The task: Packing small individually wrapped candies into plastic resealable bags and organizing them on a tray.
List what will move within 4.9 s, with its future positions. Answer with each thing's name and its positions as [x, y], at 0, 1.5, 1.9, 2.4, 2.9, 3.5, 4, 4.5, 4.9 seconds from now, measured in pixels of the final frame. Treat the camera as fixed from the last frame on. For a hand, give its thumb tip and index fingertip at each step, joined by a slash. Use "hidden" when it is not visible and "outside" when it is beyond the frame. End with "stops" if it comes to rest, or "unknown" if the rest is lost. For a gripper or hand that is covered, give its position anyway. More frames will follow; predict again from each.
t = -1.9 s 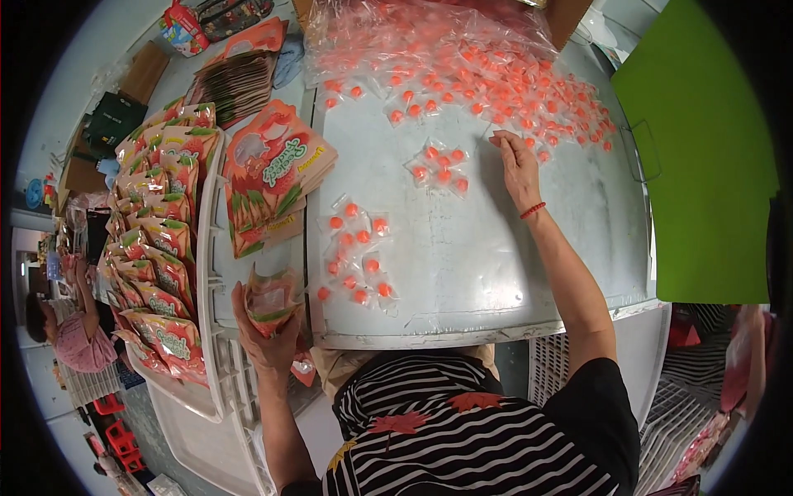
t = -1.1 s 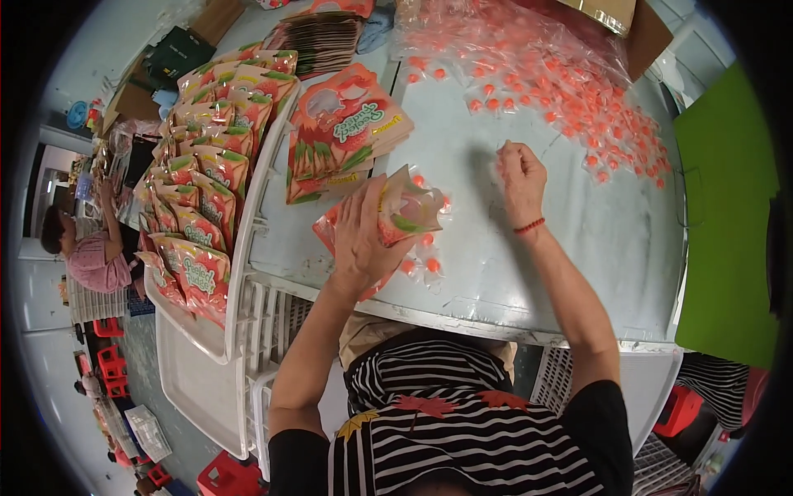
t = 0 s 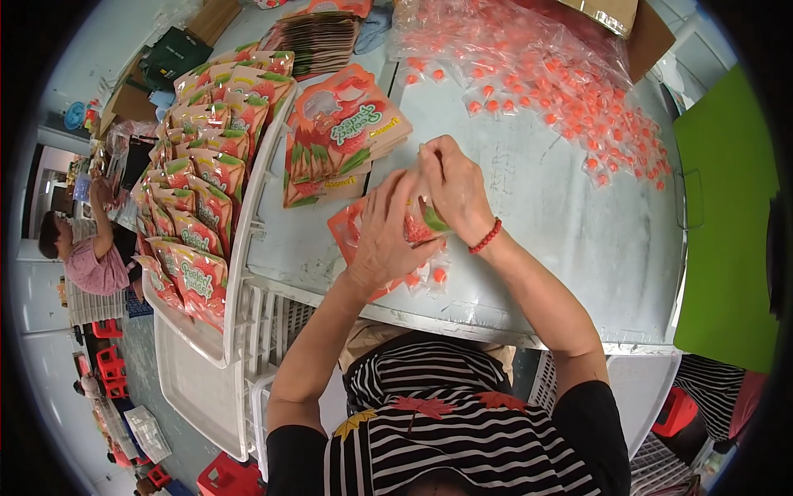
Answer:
pink resealable candy pouch: [390, 223] [388, 218] [369, 215] [377, 205] [371, 207] [395, 203] [379, 199] [300, 171] [263, 207]
bunch of wrapped red candies: [428, 273] [428, 273] [428, 273] [433, 225] [433, 203] [435, 142] hidden hidden hidden
left hand: [436, 240]/[411, 171] [414, 272]/[394, 198] [346, 253]/[354, 242] [358, 236]/[376, 213] [358, 230]/[368, 214] [393, 207]/[399, 200] [383, 207]/[383, 199] [272, 177]/[261, 167] [249, 218]/[241, 210]
right hand: [423, 154]/[428, 155] [411, 209]/[410, 188] [418, 200]/[413, 188] [397, 286]/[395, 244] [421, 212]/[425, 201] [444, 117]/[431, 101] [408, 151]/[404, 166] [464, 182]/[474, 165] [391, 186]/[402, 159]

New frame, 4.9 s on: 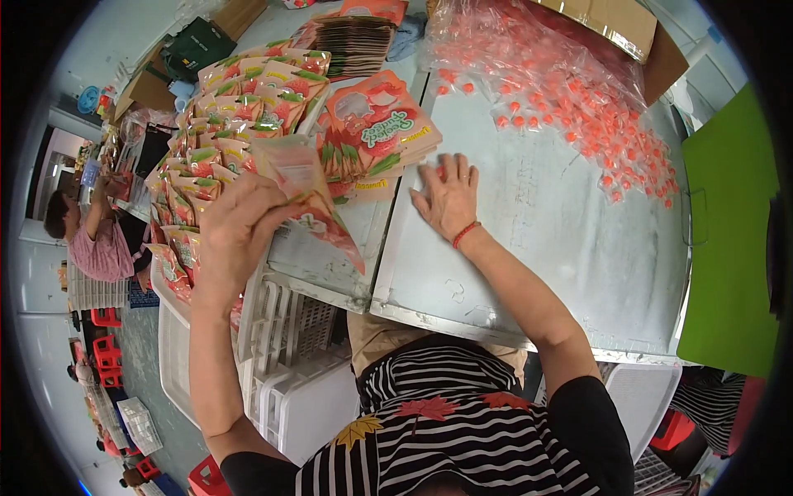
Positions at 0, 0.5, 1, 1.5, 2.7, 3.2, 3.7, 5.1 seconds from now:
pink resealable candy pouch: [307, 198] [435, 185] [437, 197] [427, 240] [419, 258] [425, 276] [418, 290] [224, 255]
few wrapped red candies: [441, 174] [507, 146] hidden hidden hidden hidden hidden hidden
left hand: [291, 209]/[285, 200] [422, 206]/[426, 194] [431, 211]/[432, 196] [397, 228]/[401, 192] [379, 241]/[392, 229] [396, 258]/[407, 242] [401, 269]/[409, 257] [177, 303]/[164, 302]
right hand: [419, 193]/[430, 167] [516, 104]/[495, 118] [466, 195]/[472, 175] [487, 262]/[496, 252] [459, 268]/[473, 245] [462, 257]/[472, 211] [435, 285]/[447, 272] [192, 293]/[204, 282]

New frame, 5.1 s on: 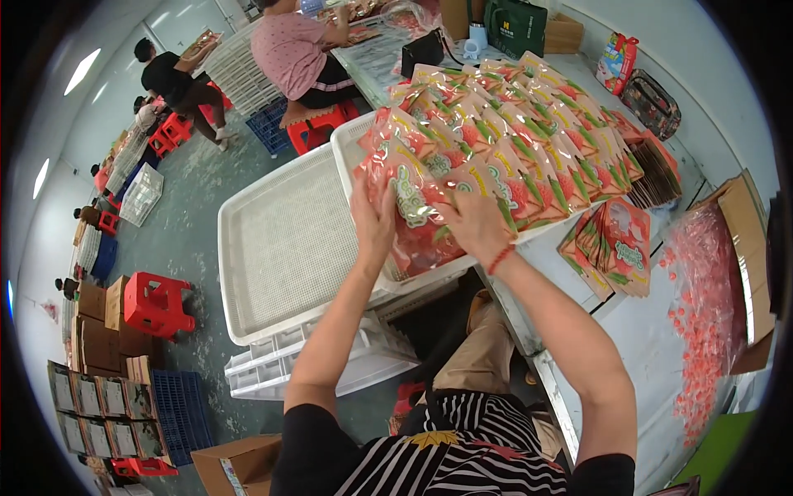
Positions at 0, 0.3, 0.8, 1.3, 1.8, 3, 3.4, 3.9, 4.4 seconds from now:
pink resealable candy pouch: [461, 205] [451, 212] [457, 223] [466, 211] stops
pink resealable candy pouch: [626, 246] [626, 246] [626, 246] [626, 246] [623, 248] [611, 265] [598, 268] [619, 333] [616, 370]
pink resealable candy pouch: hidden hidden hidden hidden hidden [609, 304] [632, 294] [609, 272] [609, 272]
left hand: [392, 187]/[373, 170] [407, 192]/[398, 172] [416, 184]/[395, 172] [374, 175]/[357, 163] [616, 295]/[630, 280] [614, 288]/[609, 285] [609, 329]/[623, 318] [624, 390]/[644, 380] [605, 425]/[659, 400]
right hand: [440, 205]/[453, 210] [441, 198]/[453, 200] [483, 235]/[490, 222] [523, 354]/[525, 341] [554, 371]/[552, 362] [612, 319]/[609, 323] [603, 339]/[598, 333] [637, 369]/[633, 356] [632, 371]/[626, 355]

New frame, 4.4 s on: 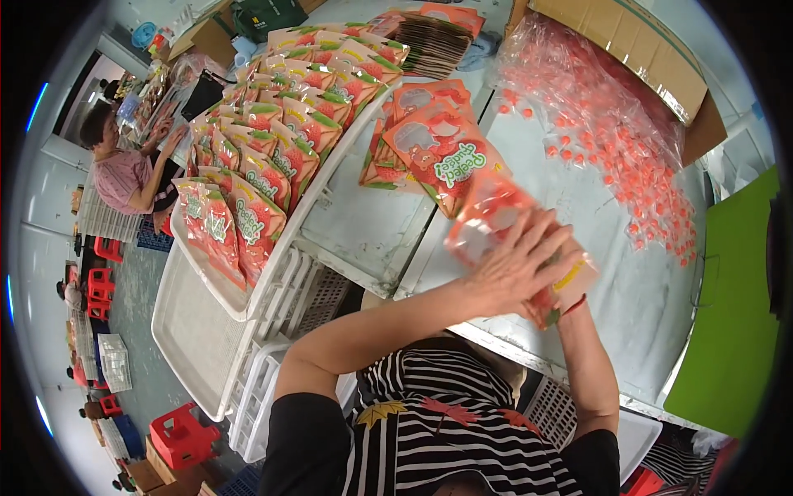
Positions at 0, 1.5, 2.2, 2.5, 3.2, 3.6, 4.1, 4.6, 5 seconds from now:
pink resealable candy pouch: [520, 246] [450, 235] [436, 232] [425, 229] [428, 228] [436, 231] [403, 229] [427, 229] [415, 231]
bunch of wrapped red candies: hidden hidden [553, 252] [553, 252] [553, 252] [520, 270] [482, 237] stops
bunch of wrapped red candies: hidden hidden hidden hidden hidden hidden hidden [616, 203] [615, 223]
left hand: [535, 315]/[580, 257] [449, 262]/[434, 205] [436, 248]/[413, 197] [426, 249]/[401, 199] [432, 250]/[408, 196] [439, 253]/[418, 198] [408, 251]/[382, 201] [428, 248]/[406, 201] [417, 254]/[391, 204]
right hand: [539, 236]/[520, 224] [535, 192]/[544, 175] [588, 178]/[591, 168] [557, 165]/[560, 151] [633, 256]/[617, 228] [495, 296]/[512, 250] [548, 191]/[569, 170] [575, 209]/[594, 191] [601, 251]/[634, 222]

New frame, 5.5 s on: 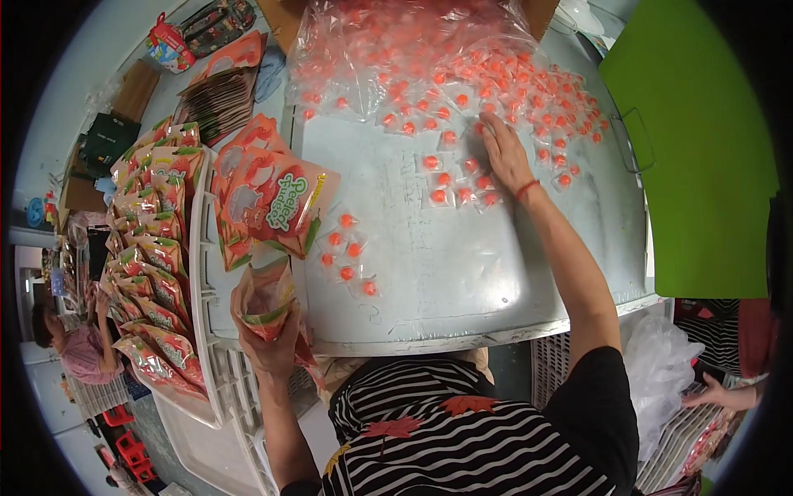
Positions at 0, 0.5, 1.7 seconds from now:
bunch of wrapped red candies: [456, 176] [453, 176] [444, 166]
right hand: [478, 139]/[480, 118] [494, 184]/[497, 164] [489, 191]/[490, 164]

